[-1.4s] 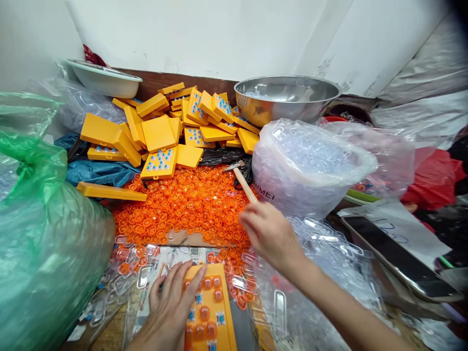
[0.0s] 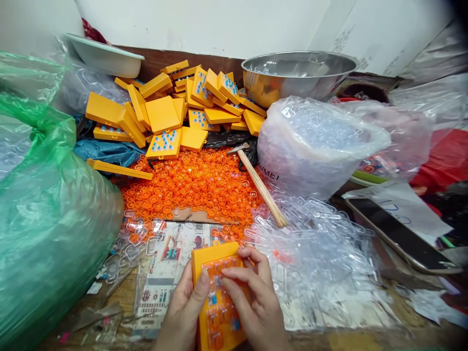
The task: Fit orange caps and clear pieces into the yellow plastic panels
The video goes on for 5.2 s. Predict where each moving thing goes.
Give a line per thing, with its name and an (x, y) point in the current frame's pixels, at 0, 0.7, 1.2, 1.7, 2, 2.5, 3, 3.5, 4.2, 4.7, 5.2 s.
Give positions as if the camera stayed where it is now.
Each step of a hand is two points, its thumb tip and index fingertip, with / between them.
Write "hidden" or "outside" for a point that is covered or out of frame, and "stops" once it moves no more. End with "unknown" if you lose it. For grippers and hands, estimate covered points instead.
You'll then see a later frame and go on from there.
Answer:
yellow panel with orange caps: (221, 297) (209, 292) (213, 284) (209, 286) (210, 286) (183, 274) (196, 272) (204, 276) (207, 277) (207, 274) (201, 266)
long clear plastic piece: (218, 281) (203, 282) (213, 283) (211, 281) (213, 280) (178, 260) (188, 253) (196, 258) (199, 258) (199, 258) (196, 262)
long clear plastic piece: hidden hidden hidden hidden hidden hidden hidden (254, 237) (253, 233) (255, 235) (215, 292)
left hand: (207, 266)/(208, 246) (185, 261)/(182, 249) (190, 272)/(186, 245) (199, 275)/(194, 253) (201, 272)/(191, 246) (180, 262)/(171, 243) (193, 270)/(185, 246) (205, 296)/(198, 249) (207, 293)/(200, 250) (211, 301)/(196, 248) (221, 293)/(197, 258)
right hand: (229, 277)/(224, 272) (222, 283)/(221, 273) (224, 285)/(222, 273) (224, 282)/(228, 278) (222, 267)/(228, 277) (244, 277)/(232, 271) (262, 248)/(250, 245) (261, 247)/(256, 243) (261, 241)/(251, 233) (264, 243)/(254, 234) (223, 291)/(224, 286)

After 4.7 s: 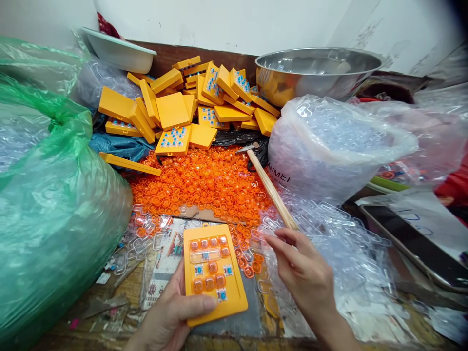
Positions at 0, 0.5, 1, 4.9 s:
yellow panel with orange caps: (213, 273) (207, 265) (183, 256) (218, 282)
long clear plastic piece: (205, 256) (203, 260) (176, 247) (218, 274)
long clear plastic piece: (263, 237) (221, 292) (192, 277) hidden
left hand: (219, 300)/(201, 246) (228, 293)/(203, 256) (200, 271)/(178, 247) (194, 277)/(205, 254)
right hand: (273, 246)/(262, 236) (229, 291)/(231, 287) (259, 225)/(266, 212) (212, 301)/(205, 294)

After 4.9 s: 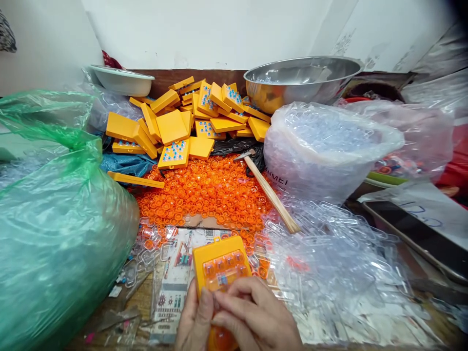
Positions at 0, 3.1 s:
yellow panel with blue switches: (174, 153) (215, 207)
left hand: (200, 284)/(211, 262) (148, 272)/(134, 244)
right hand: (219, 307)/(212, 299) (226, 175)/(222, 179)

